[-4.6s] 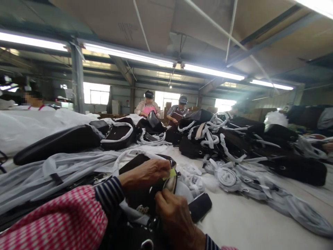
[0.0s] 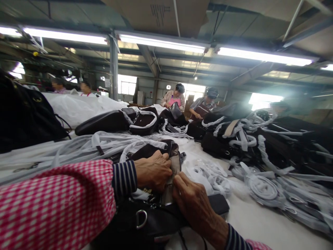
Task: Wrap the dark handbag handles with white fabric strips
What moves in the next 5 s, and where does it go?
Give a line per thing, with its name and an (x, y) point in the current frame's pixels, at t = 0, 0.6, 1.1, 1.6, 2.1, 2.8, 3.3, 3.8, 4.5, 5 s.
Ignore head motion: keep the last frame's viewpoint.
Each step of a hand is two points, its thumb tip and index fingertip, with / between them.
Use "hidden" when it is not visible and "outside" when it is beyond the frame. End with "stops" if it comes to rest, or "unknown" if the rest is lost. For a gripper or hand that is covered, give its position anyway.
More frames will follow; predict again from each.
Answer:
black handbag with white-wrapped handles: (153, 194) (153, 186) (157, 174) (158, 154) (151, 172) (159, 173) (162, 170) (156, 172) (157, 180) (149, 180)
coiled strap in white wrapping: (263, 187) (263, 187) (263, 187) (263, 187) (263, 187) (263, 187) (263, 187) (272, 192) outside outside
right hand: (178, 186)/(174, 192) (186, 165)/(184, 170) (190, 156)/(189, 162) (187, 161)/(189, 165) (190, 158)/(190, 165) (202, 162)/(200, 166) (270, 188)/(269, 183) (276, 185)/(289, 192) (248, 218)/(267, 243) (238, 207)/(243, 216)

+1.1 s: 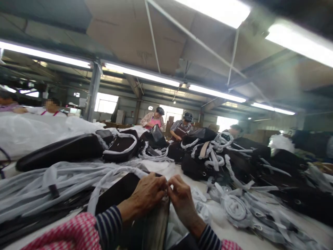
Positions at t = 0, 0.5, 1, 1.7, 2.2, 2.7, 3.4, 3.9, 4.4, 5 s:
black handbag with white-wrapped handles: (133, 212) (135, 185) (125, 211) (135, 210) (138, 206) (131, 210) (132, 220) (121, 224) (121, 228) (121, 234)
coiled strap in white wrapping: (235, 208) (235, 208) (235, 208) (235, 208) (233, 204) (239, 208) outside outside outside outside
left hand: (161, 191)/(161, 188) (167, 189)/(166, 199) (167, 188)/(164, 196) (172, 210)/(166, 217) (176, 212)/(168, 221) (174, 213)/(166, 221) (174, 217)/(167, 224) (173, 211)/(168, 217) unknown
right hand: (168, 183)/(167, 189) (166, 188)/(168, 194) (168, 185)/(168, 194) (179, 188)/(178, 193) (238, 204)/(237, 199) (240, 200)/(250, 206) (225, 244)/outside (214, 234)/(219, 243) (181, 229)/(183, 239) (187, 241)/(188, 244)

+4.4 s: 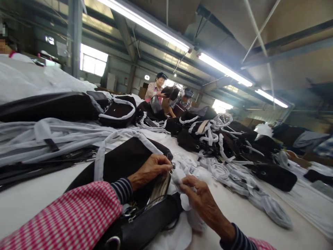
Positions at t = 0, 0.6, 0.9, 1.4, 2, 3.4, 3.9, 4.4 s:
black handbag with white-wrapped handles: (130, 181) (130, 185) (131, 184) (133, 183) (130, 180) (135, 165) (134, 167) (132, 169)
coiled strap in white wrapping: (194, 212) (195, 214) (195, 216) (198, 216) (197, 214) hidden hidden (179, 185)
right hand: (181, 185)/(182, 191) (186, 193)/(186, 195) (170, 178)/(174, 182) (182, 179)/(184, 184) (183, 173)/(185, 175) unknown

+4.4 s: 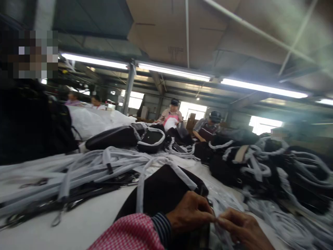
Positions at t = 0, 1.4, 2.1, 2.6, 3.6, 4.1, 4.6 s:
black handbag with white-wrapped handles: (166, 201) (167, 219) (166, 220) (166, 221) (166, 218) (166, 216) (166, 215)
coiled strap in white wrapping: (224, 237) outside outside outside outside outside outside
left hand: (219, 223)/(215, 222) (217, 211)/(211, 224) (210, 224)/(212, 227) (213, 228)/(212, 231) (212, 219)/(212, 223) (205, 202)/(205, 189) (208, 202)/(206, 193)
right hand: (217, 223)/(222, 233) (212, 214)/(216, 223) (210, 214)/(213, 224) (213, 228)/(215, 218) (215, 226)/(218, 233) (206, 204)/(211, 211) (208, 217)/(209, 219)

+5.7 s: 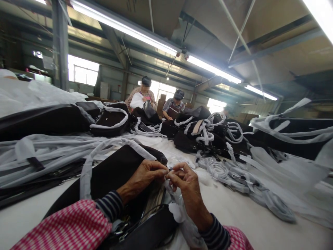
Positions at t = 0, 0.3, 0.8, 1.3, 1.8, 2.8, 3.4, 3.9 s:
black handbag with white-wrapped handles: (124, 193) (124, 192) (124, 193) (122, 182) (124, 173) (121, 207) (123, 203) (108, 216)
coiled strap in white wrapping: (189, 228) (189, 227) (189, 226) (181, 211) (174, 196) (186, 229) (194, 219) (149, 182)
left hand: (170, 172)/(170, 175) (169, 173)/(169, 176) (169, 173)/(169, 177) (171, 174)/(167, 182) (171, 176)/(167, 180) (148, 230)/(141, 232) (138, 209)/(145, 215) (116, 171)/(122, 179)
right hand: (169, 173)/(175, 171) (170, 174)/(176, 171) (169, 175)/(175, 171) (169, 178)/(173, 174) (168, 179)/(173, 173) (189, 244)/(180, 204) (201, 232)/(190, 215) (154, 190)/(152, 190)

